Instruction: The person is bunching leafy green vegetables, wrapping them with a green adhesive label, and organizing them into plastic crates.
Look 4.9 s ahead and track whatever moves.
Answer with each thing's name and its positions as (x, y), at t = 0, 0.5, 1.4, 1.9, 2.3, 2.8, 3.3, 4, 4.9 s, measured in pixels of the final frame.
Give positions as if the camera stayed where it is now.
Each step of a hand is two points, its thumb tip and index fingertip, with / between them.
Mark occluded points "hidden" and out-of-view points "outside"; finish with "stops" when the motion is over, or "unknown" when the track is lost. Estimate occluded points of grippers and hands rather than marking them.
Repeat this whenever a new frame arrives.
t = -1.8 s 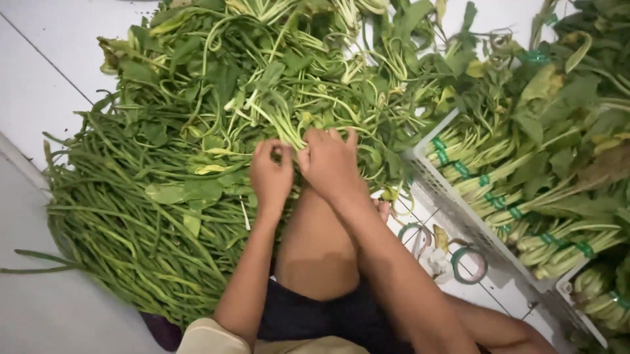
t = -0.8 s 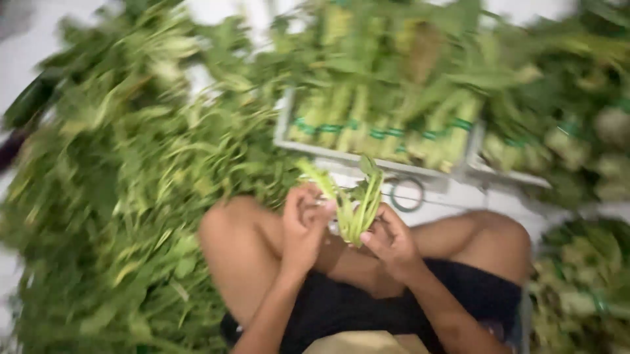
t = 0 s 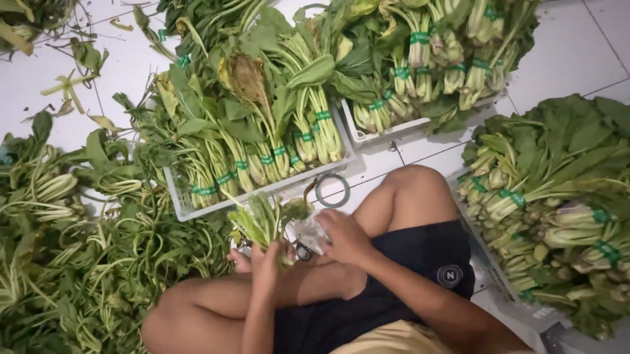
small bunch of leafy greens: (264, 226) (265, 239) (295, 240) (293, 233) (291, 235) (292, 233) (283, 247) (301, 241) (272, 252)
white cloth: (310, 234) (318, 240) (322, 246) (314, 260) (316, 260) (325, 276) (324, 283) (326, 291) (297, 268)
left hand: (279, 243)/(280, 242) (278, 247)/(281, 246) (299, 243)/(299, 241) (298, 245)/(300, 245) (299, 246)/(298, 241) (294, 244)/(296, 241) (273, 247)/(288, 255) (315, 264)/(313, 268) (289, 251)/(285, 252)
right hand: (321, 240)/(316, 217) (320, 236)/(322, 241) (328, 250)/(324, 235) (313, 275)/(317, 259) (306, 261)/(312, 247) (316, 278)/(319, 260) (321, 282)/(312, 270) (307, 262)/(306, 242) (333, 219)/(331, 213)

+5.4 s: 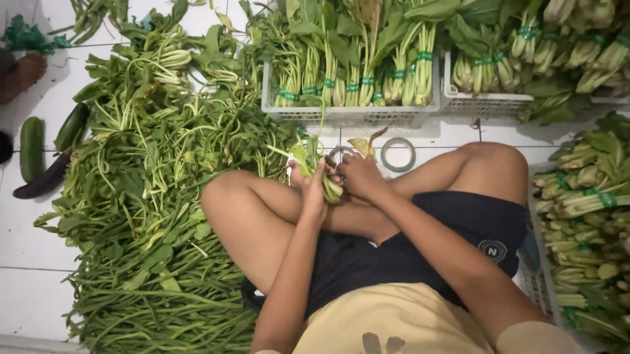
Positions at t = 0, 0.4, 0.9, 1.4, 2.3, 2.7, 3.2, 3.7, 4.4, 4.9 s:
small bunch of leafy greens: (315, 167) (316, 162) (327, 159) (324, 160) (324, 155) (327, 155) (328, 154) (338, 152) stops
green tape roll: (341, 159) (351, 155) (359, 180) (363, 178) (356, 172) (355, 172) (337, 176) stops
left hand: (320, 159)/(326, 168) (330, 155)/(301, 157) (356, 167)/(347, 170) (348, 167)/(340, 171) (341, 164)/(335, 167) (352, 160)/(340, 161) (353, 160)/(345, 166) (352, 164)/(344, 160) (353, 165)/(345, 160) (360, 165)/(349, 158)
right hand: (343, 182)/(343, 171) (364, 152)/(363, 155) (380, 171)/(374, 166) (385, 180)/(380, 183) (373, 180)/(372, 167) (372, 163)/(373, 160) (368, 171)/(367, 183) (354, 190)/(359, 176) (361, 181)/(359, 173) (359, 183)/(360, 172)

